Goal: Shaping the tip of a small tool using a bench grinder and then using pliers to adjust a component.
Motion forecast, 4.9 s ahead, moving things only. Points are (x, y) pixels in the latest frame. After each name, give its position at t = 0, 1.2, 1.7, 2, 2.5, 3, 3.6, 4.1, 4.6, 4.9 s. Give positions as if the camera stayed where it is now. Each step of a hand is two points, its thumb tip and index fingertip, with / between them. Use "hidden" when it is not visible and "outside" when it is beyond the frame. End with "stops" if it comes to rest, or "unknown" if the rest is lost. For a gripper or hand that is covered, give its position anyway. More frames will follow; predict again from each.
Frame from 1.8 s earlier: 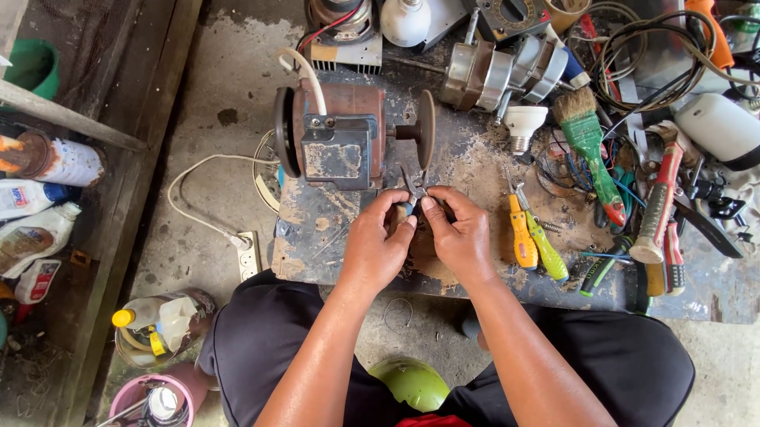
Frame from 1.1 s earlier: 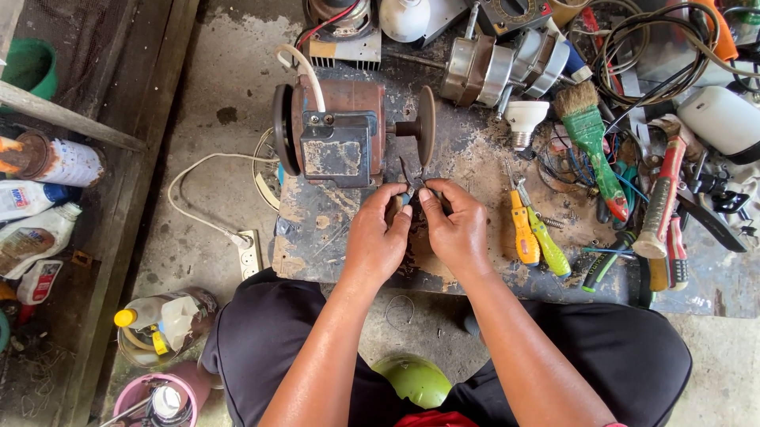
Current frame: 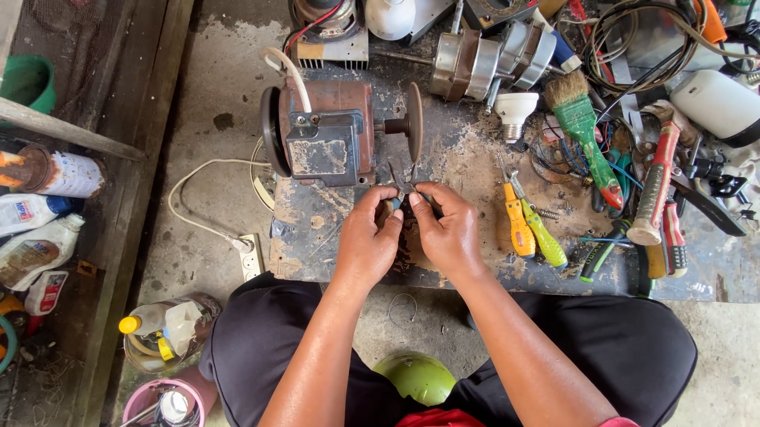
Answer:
small pliers with blue and tan handles: (404, 196) (405, 196) (409, 191) (410, 188) (411, 186) (412, 185) (408, 186) (407, 190) (417, 222) (435, 238)
left hand: (396, 215)/(397, 194) (398, 216)/(399, 195) (399, 209)/(401, 190) (399, 207)/(401, 187) (400, 205)/(401, 184) (401, 206)/(402, 184) (398, 207)/(401, 187) (396, 210)/(399, 190) (414, 254)/(414, 227) (437, 276)/(431, 243)
right hand: (416, 196)/(414, 189) (417, 194)/(415, 189) (421, 189)/(417, 184) (420, 186)/(419, 181) (419, 186)/(420, 181) (419, 186)/(418, 181) (418, 185)/(417, 181) (418, 188)/(417, 183) (429, 222)/(423, 213) (443, 230)/(439, 223)

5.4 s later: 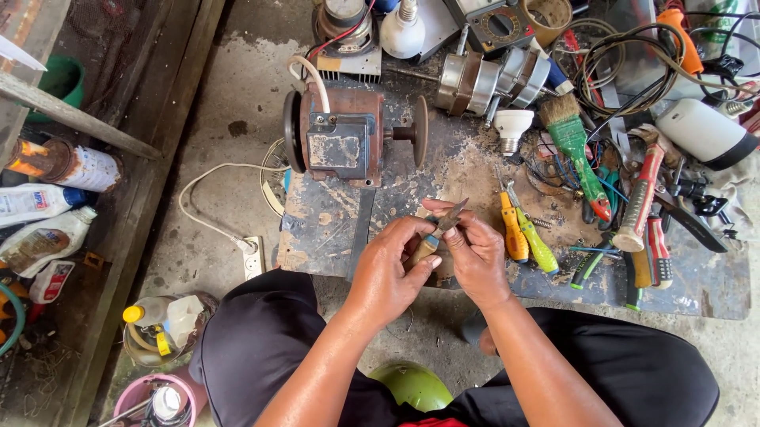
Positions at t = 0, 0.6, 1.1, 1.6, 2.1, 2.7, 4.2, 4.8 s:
small pliers with blue and tan handles: (438, 232) (433, 228) (424, 208) (417, 199) stops
left hand: (433, 262)/(432, 233) (432, 251)/(428, 224) (419, 227)/(417, 205) (409, 214)/(409, 195) (404, 210)/(406, 191) (402, 209)/(404, 189) (398, 213)/(402, 194) (394, 217)/(400, 198)
right hand: (440, 226)/(432, 220) (443, 224)/(436, 216) (433, 205)/(433, 201) (426, 199)/(426, 195) (423, 195)/(424, 191) (421, 195)/(421, 192) stops

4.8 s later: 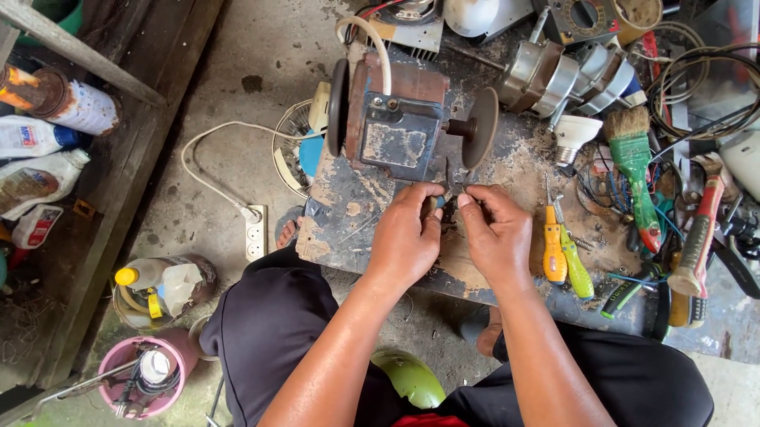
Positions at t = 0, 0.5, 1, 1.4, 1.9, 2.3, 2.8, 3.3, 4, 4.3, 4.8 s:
small pliers with blue and tan handles: (452, 196) (449, 196) (446, 199) (451, 215) (469, 227) (475, 218) (473, 212) (479, 219) (457, 195) (459, 193) (453, 183)
left hand: (434, 215)/(441, 193) (433, 214)/(439, 194) (431, 218)/(434, 199) (449, 240)/(445, 220) (480, 253)/(466, 221) (480, 238)/(470, 211) (460, 227)/(467, 205) (478, 250)/(502, 219) (451, 219)/(438, 194) (449, 209)/(437, 187) (444, 197)/(431, 180)
right hand: (460, 197)/(460, 195) (457, 198)/(459, 196) (456, 201)/(456, 197) (462, 211)/(458, 206) (478, 216)/(467, 205) (485, 217)/(473, 196) (481, 217)/(486, 200) (483, 227)/(474, 208) (473, 201)/(468, 189) (473, 195)/(466, 186) (467, 189)/(461, 177)

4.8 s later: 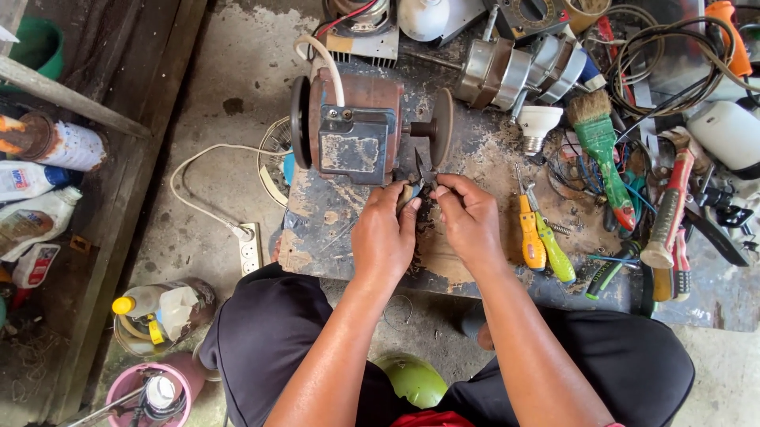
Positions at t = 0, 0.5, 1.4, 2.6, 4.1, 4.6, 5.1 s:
small pliers with blue and tan handles: (426, 186) (426, 185) (427, 185) (422, 191) (429, 207) (429, 191) (431, 182)
left hand: (416, 201)/(404, 186) (416, 199)/(405, 185) (416, 199)/(406, 185) (413, 206)/(404, 192) (394, 185)/(362, 94) (398, 166)/(370, 101) (397, 165)/(373, 103)
right hand: (441, 191)/(435, 180) (440, 190)/(434, 179) (442, 189)/(437, 180) (438, 196)/(432, 187) (439, 206)/(442, 194) (437, 193)/(439, 180) (438, 185)/(442, 174)

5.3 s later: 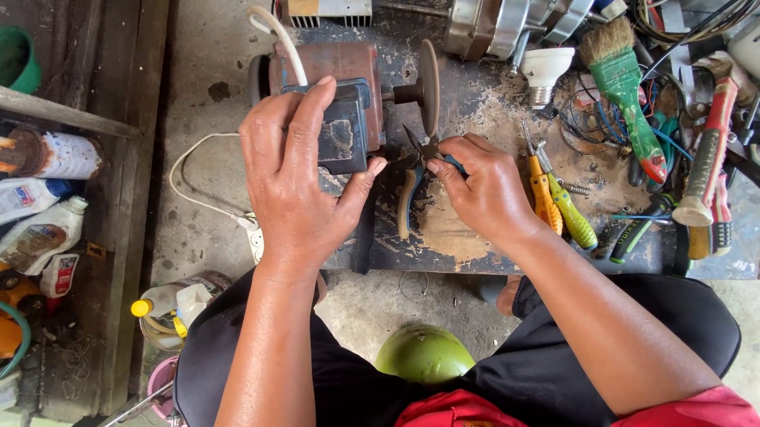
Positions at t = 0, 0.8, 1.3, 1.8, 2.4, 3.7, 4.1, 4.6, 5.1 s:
small pliers with blue and tan handles: (426, 161) (427, 169) (456, 243) (464, 227) (434, 198) (416, 164) (417, 164) (422, 161) (419, 172)
left hand: (380, 153)/(332, 89) (382, 151)/(333, 83) (371, 151)/(326, 79) (462, 223)/(463, 208) (435, 210)/(425, 188) (371, 138)/(353, 90) stops
right hand: (435, 164)/(439, 153) (436, 173)/(439, 163) (459, 242)/(460, 227) (464, 224)/(460, 215) (440, 190)/(433, 184) (426, 171)/(422, 159) (427, 169)/(424, 156) (428, 169)/(425, 158) (427, 178)/(423, 169)

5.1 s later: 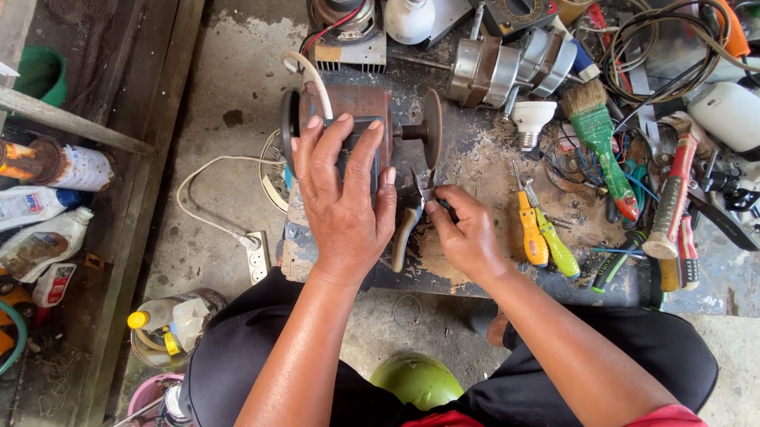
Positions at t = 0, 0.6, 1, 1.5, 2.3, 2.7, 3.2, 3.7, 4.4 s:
small pliers with blue and tan handles: (424, 202) (426, 203) (423, 202) (422, 204) (423, 195) (424, 187) (421, 195) (422, 207) (427, 247)
right hand: (432, 207)/(428, 199) (431, 206)/(430, 197) (430, 207)/(429, 200) (429, 212)/(426, 203) (434, 199)/(431, 193) (435, 192)/(432, 187) (433, 202)/(430, 193) (434, 214)/(429, 204) (429, 246)/(423, 244)

